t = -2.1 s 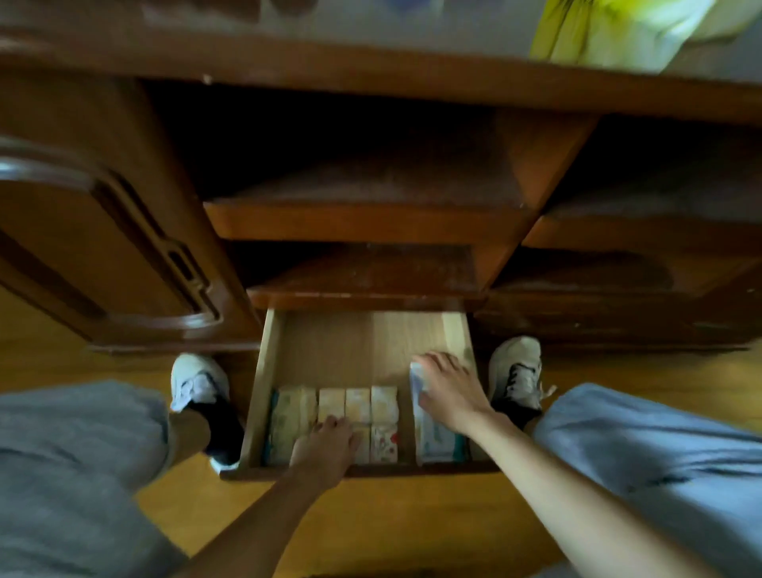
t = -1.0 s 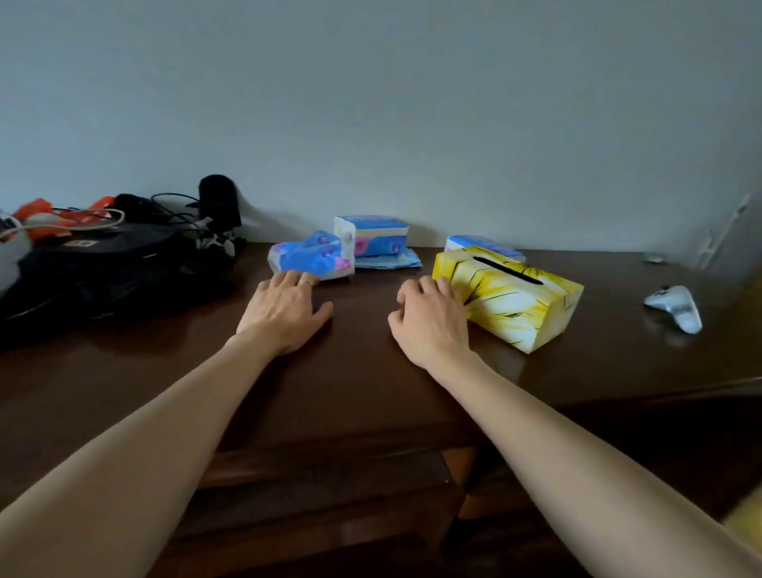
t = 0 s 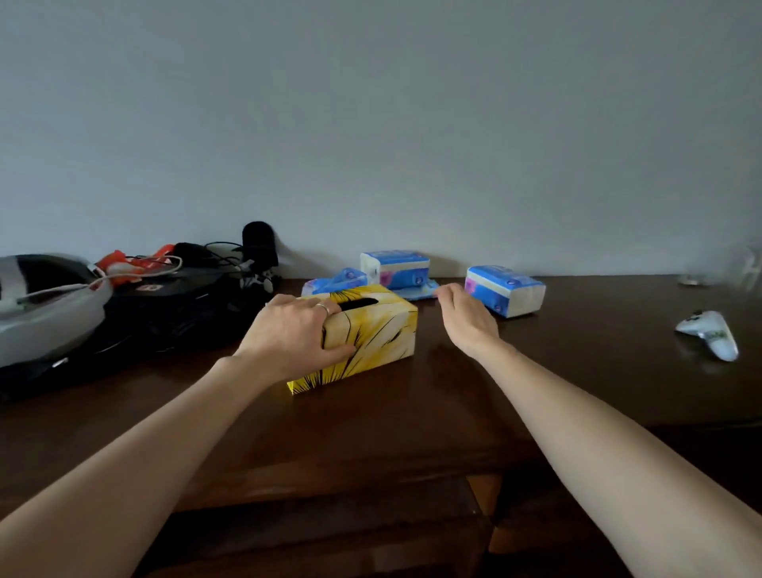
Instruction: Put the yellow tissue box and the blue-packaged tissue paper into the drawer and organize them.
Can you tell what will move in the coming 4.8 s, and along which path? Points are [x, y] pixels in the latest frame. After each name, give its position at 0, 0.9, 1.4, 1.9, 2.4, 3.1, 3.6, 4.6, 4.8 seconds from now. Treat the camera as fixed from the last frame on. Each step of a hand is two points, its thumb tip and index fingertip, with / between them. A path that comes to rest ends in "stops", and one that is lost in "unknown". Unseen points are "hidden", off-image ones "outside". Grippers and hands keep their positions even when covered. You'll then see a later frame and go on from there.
yellow floral tissue box: [348, 337] [318, 321] [349, 388] outside outside outside outside outside outside
flat light-blue wet wipes pack: [413, 292] [421, 234] [426, 340] outside outside outside outside outside outside
left hand: [355, 346]/[335, 312] [337, 322]/[310, 300] [371, 503]/[325, 426] outside outside outside outside outside outside
right hand: [440, 289]/[438, 297] [469, 236]/[476, 237] [484, 382]/[500, 376] outside outside outside outside outside outside

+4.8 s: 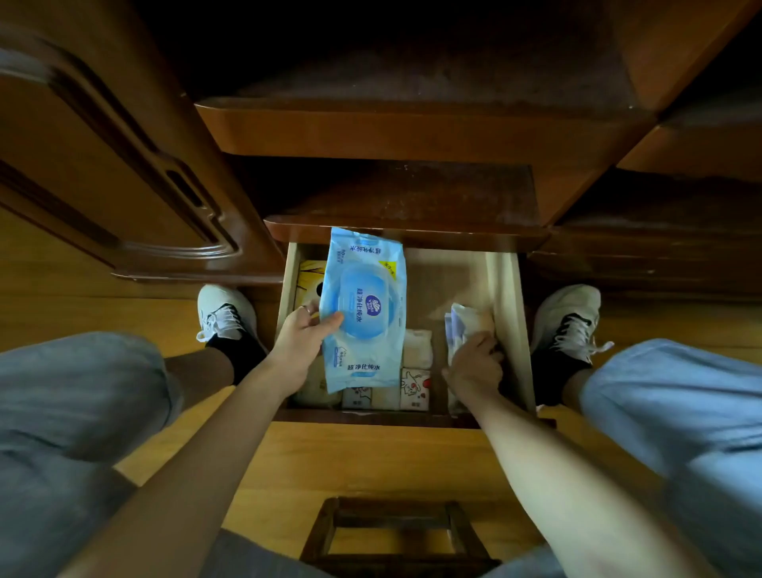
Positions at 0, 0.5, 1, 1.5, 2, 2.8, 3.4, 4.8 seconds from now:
flat light-blue wet wipes pack: [364, 310] [421, 319] [473, 348] [468, 352] [467, 351] [468, 357] [470, 350] [470, 350]
bunch of small wipe packets: [469, 352] [516, 325] [577, 340] [552, 333] [537, 327] [538, 316] [482, 295] [479, 353]
left hand: [341, 316]/[339, 311] [401, 319]/[393, 310] [450, 355]/[456, 351] [447, 371]/[453, 355] [444, 382]/[460, 370] [470, 369]/[476, 303] [471, 282]/[491, 296] [468, 365]/[446, 324]
right hand: [447, 365]/[490, 337] [498, 330]/[524, 301] [557, 337]/[583, 309] [531, 328]/[556, 306] [519, 325]/[547, 301] [522, 318]/[546, 295] [469, 331]/[490, 274] [540, 307]/[537, 300]

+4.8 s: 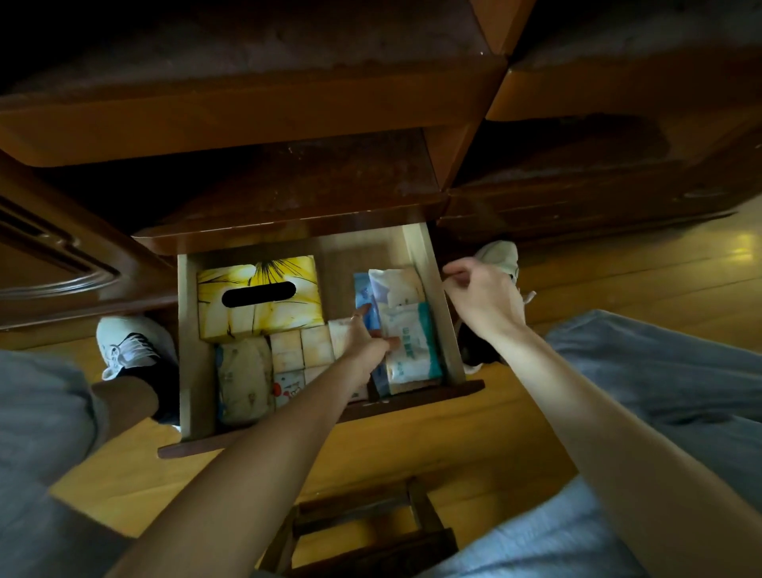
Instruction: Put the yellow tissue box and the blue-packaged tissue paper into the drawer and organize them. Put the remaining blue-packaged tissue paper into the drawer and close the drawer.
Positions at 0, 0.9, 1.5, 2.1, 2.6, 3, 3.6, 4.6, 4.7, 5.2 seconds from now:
bunch of small wipe packets: [405, 330] [407, 334] [406, 342] stops
crumpled blue tissue pack: hidden hidden hidden hidden outside outside outside hidden hidden [193, 405]
blue rectangular tissue pack: hidden hidden hidden hidden outside outside outside outside hidden [355, 338]
left hand: [397, 344]/[371, 307] [408, 312]/[397, 277] [410, 351]/[411, 285] [401, 319]/[396, 268] outside outside outside outside unknown
right hand: [446, 274]/[445, 267] [441, 344]/[444, 318] [434, 351]/[444, 321] [426, 331]/[444, 291] [346, 47]/outside outside outside unknown

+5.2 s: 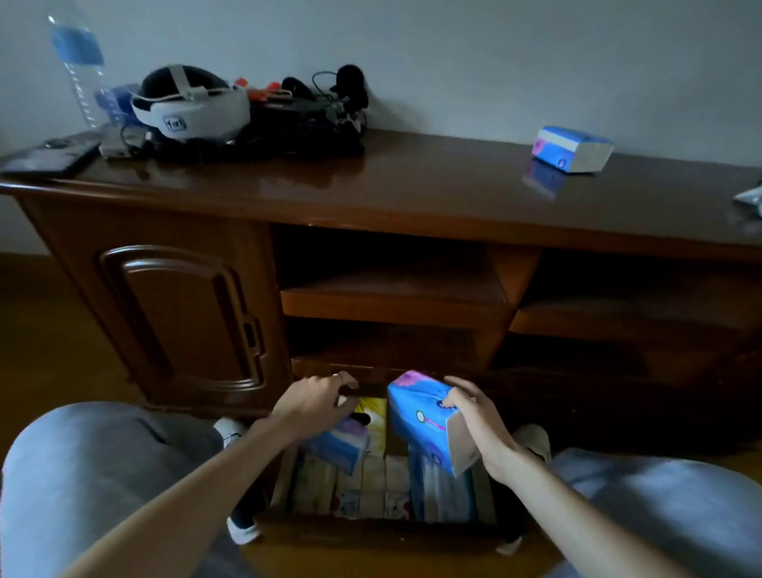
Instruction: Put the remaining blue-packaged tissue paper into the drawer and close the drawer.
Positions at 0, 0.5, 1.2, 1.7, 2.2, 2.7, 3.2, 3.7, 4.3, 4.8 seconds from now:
crumpled blue tissue pack: [337, 441] [354, 475] [345, 435] [340, 434] [350, 432] [344, 429] [352, 428] [346, 432] [349, 419] [347, 447]
blue rectangular tissue pack: [431, 421] [398, 455] [423, 416] [405, 397] [407, 399] [405, 401] [429, 404] [421, 409] [424, 402] [424, 401]
left hand: [358, 397]/[355, 383] [385, 465]/[384, 411] [350, 405]/[345, 373] [339, 406]/[340, 385] [353, 404]/[351, 386] [341, 404]/[341, 394] [348, 401]/[351, 395] [343, 405]/[344, 399] [348, 397]/[343, 396] [331, 430]/[325, 405]
right hand: [442, 397]/[437, 386] [402, 442]/[395, 430] [412, 420]/[439, 415] [392, 401]/[408, 397] [407, 413]/[427, 398] [391, 399]/[404, 409] [432, 420]/[448, 394] [426, 428]/[431, 402] [420, 417]/[430, 401] [366, 435]/[356, 419]

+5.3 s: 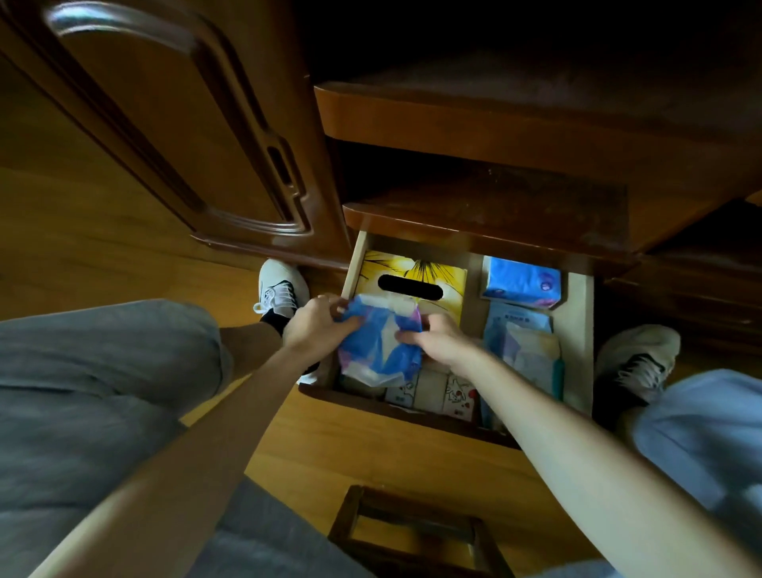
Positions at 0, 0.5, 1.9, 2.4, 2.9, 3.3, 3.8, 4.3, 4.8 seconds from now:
crumpled blue tissue pack: [381, 341] [377, 363] [373, 360] [373, 362] [374, 361] [369, 359] [370, 359] [368, 359] [368, 370]
blue rectangular tissue pack: [522, 282] [522, 282] [520, 280] [502, 279] [489, 348] [419, 366] [425, 371] [416, 369] [414, 369]
left hand: [362, 315]/[348, 312] [372, 353]/[375, 334] [363, 354]/[387, 320] [363, 352]/[387, 318] [362, 351]/[385, 317] [360, 360]/[374, 326] [361, 355]/[375, 327] [361, 362]/[372, 330] [393, 350]/[397, 318]
right hand: [395, 334]/[404, 329] [375, 353]/[395, 355] [490, 299]/[521, 258] [474, 300]/[513, 274] [476, 379]/[498, 308] [423, 406]/[411, 330] [455, 360]/[473, 354] [420, 365]/[433, 369] [415, 367]/[426, 373]

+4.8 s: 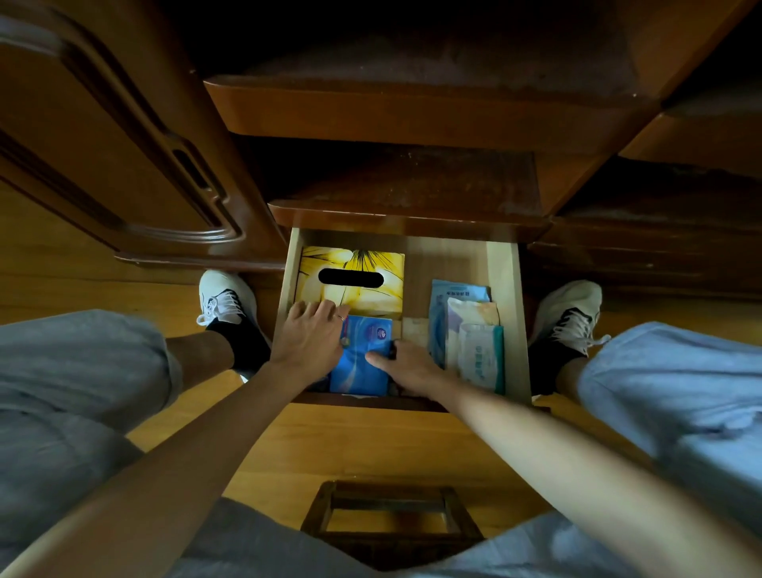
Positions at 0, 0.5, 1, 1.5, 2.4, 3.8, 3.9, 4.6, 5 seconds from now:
blue rectangular tissue pack: hidden outside outside outside outside [491, 305] [464, 332] [425, 354] [424, 357]
left hand: [340, 340]/[340, 308] [384, 212]/[398, 180] outside outside outside [505, 234]/[463, 222] [463, 268]/[439, 262] [368, 352]/[348, 312] [369, 353]/[349, 312]
right hand: [364, 353]/[378, 358] [442, 281]/[439, 298] outside outside outside [512, 292]/[491, 243] [473, 320]/[468, 291] [428, 338]/[430, 338] [427, 343]/[437, 341]

